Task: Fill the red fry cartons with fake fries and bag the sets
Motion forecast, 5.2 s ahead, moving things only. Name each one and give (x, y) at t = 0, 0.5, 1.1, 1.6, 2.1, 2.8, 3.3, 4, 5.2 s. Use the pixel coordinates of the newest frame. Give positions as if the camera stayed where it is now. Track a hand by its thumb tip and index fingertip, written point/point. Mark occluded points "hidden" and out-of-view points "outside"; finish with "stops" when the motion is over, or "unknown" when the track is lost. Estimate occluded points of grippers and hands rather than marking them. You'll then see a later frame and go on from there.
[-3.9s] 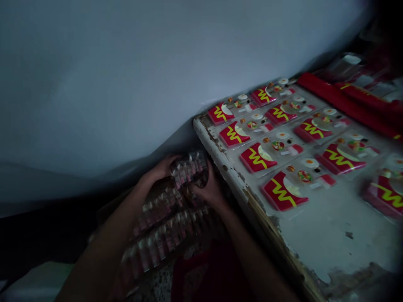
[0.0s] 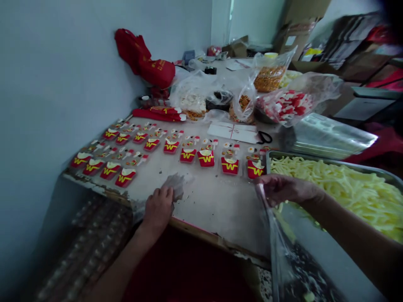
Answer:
clear plastic bag: (144, 208) (158, 206) (124, 230) (85, 253) (85, 256) (98, 243) (109, 230) (165, 195) (161, 185)
clear plastic bag: (264, 210) (223, 224) (214, 220) stops
toy set with red fry carton: (130, 172) (130, 172) (130, 172) (135, 174) (131, 174) (143, 182) (158, 188) (177, 192) (164, 184)
left hand: (168, 201)/(173, 190) (185, 193)/(174, 174) (147, 200)/(151, 204) (89, 215)/(83, 220) (98, 215)/(93, 217) (113, 202)/(112, 194) (132, 195)/(136, 188) (166, 179)/(168, 171) (173, 188)/(176, 190)
right hand: (269, 206)/(263, 200) (242, 195)/(235, 187) (136, 194)/(140, 192) (139, 181)/(117, 176) (127, 189)/(112, 167) (139, 196)/(122, 174) (156, 202)/(140, 180) (165, 202)/(172, 180) (182, 192)/(185, 195)

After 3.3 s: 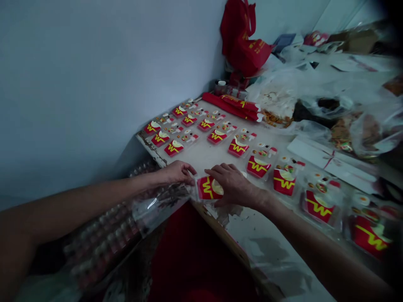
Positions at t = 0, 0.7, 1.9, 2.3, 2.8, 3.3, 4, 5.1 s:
clear plastic bag: (162, 204) (220, 198) (226, 188) (228, 179) stops
clear plastic bag: (264, 264) (264, 264) (264, 264) (264, 264) (302, 284) (142, 207) (132, 190) (145, 195)
toy set with red fry carton: (219, 188) (234, 201) (229, 189) (228, 179) stops
toy set with red fry carton: (180, 143) (180, 143) (180, 143) (180, 143) (180, 143) (180, 143) (176, 143) (192, 174)
left hand: (195, 185)/(195, 176) (234, 185)/(238, 176) (246, 203)/(248, 207) (279, 211)/(276, 203) (297, 239)/(293, 233) (143, 173)/(144, 177) (145, 169)/(143, 171) (165, 174)/(164, 167)
right hand: (215, 204)/(207, 173) (224, 209)/(236, 188) (261, 217)/(257, 219) (282, 205)/(276, 205) (320, 195)/(310, 192) (183, 154)/(168, 138) (174, 157)/(167, 130) (194, 187)/(178, 161)

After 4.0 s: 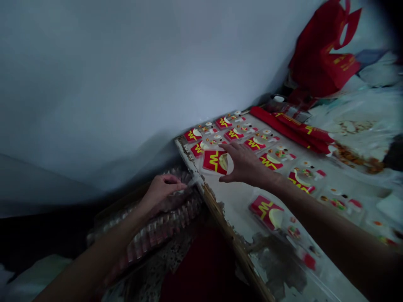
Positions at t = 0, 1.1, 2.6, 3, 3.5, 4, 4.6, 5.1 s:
clear plastic bag: (170, 210) (184, 220) outside (297, 293) (280, 266) (279, 252) (287, 258) hidden
toy set with red fry carton: (224, 163) (241, 207) outside (300, 293) (279, 264) (279, 252) (287, 258) hidden
left hand: (187, 186)/(182, 186) (213, 202)/(208, 190) (293, 280)/(290, 279) (300, 276)/(297, 275) (324, 298)/(323, 298) outside outside outside
right hand: (221, 179)/(219, 146) (245, 229)/(229, 189) outside outside outside outside outside unknown

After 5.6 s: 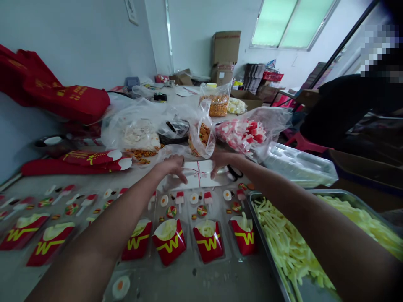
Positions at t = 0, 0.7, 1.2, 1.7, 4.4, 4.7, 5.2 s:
banded bundle of plastic bags: (199, 174) (201, 163) (198, 173) (198, 172) (196, 167) stops
left hand: (186, 183)/(183, 165) (181, 163)/(183, 160) (181, 178)/(183, 171) (187, 188)/(188, 171) outside (205, 295)/(202, 295) (186, 279)/(183, 265)
right hand: (213, 172)/(205, 159) (217, 163)/(211, 161) unknown

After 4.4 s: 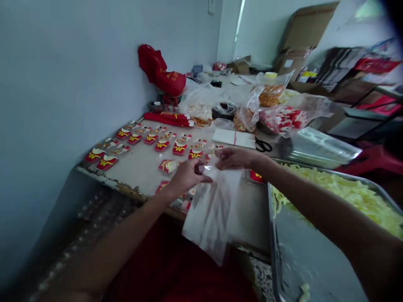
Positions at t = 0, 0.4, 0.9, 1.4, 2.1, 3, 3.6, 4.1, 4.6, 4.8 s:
thin stack of plastic bags: (213, 211) (226, 208) (235, 208) (209, 190) stops
clear plastic bag: hidden hidden (207, 190) (189, 203) (79, 237) (67, 239) (71, 241) (85, 225) (94, 211) (126, 181)
toy set with red fry carton: (112, 158) (112, 158) (112, 158) (112, 158) (112, 158) (122, 161) (96, 173) (116, 182) (125, 189) (134, 177)
left hand: (215, 180)/(207, 170) (228, 173)/(226, 176) (224, 158)/(221, 162) (188, 169)/(180, 172) (67, 216)/(63, 223) (60, 212)/(55, 218) (71, 212)/(66, 214) (83, 202)/(81, 205) (100, 192)/(101, 187) (115, 173)/(117, 164)
right hand: (218, 168)/(222, 161) (233, 176)/(235, 172) (241, 170)/(237, 146) (196, 171)/(186, 160) (124, 165)/(106, 158) (123, 170)/(105, 163) (93, 186)/(69, 166) (117, 192)/(91, 179) (123, 200)/(100, 184) (123, 189)/(116, 168)

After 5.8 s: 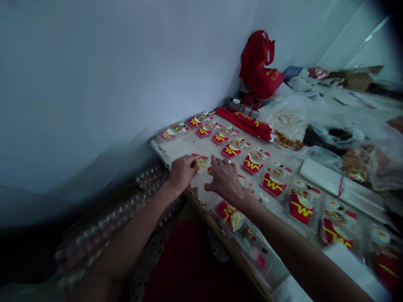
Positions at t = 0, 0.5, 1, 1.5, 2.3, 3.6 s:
clear plastic bag: (198, 166) (180, 166) (181, 171) (196, 177) (231, 188) (231, 188)
toy set with red fry carton: (204, 166) (192, 167) (193, 175) (198, 178) (232, 189) (232, 189)
clear plastic bag: hidden hidden hidden hidden (322, 282) (141, 177)
left hand: (195, 164)/(196, 165) (193, 166)/(194, 166) (196, 173)/(197, 173) (230, 199)/(231, 200) (344, 263)/(324, 246) (145, 165)/(141, 170)
right hand: (207, 185)/(212, 158) (201, 177)/(215, 154) (216, 187)/(215, 188) (228, 191)/(226, 197) outside (177, 142)/(166, 132)

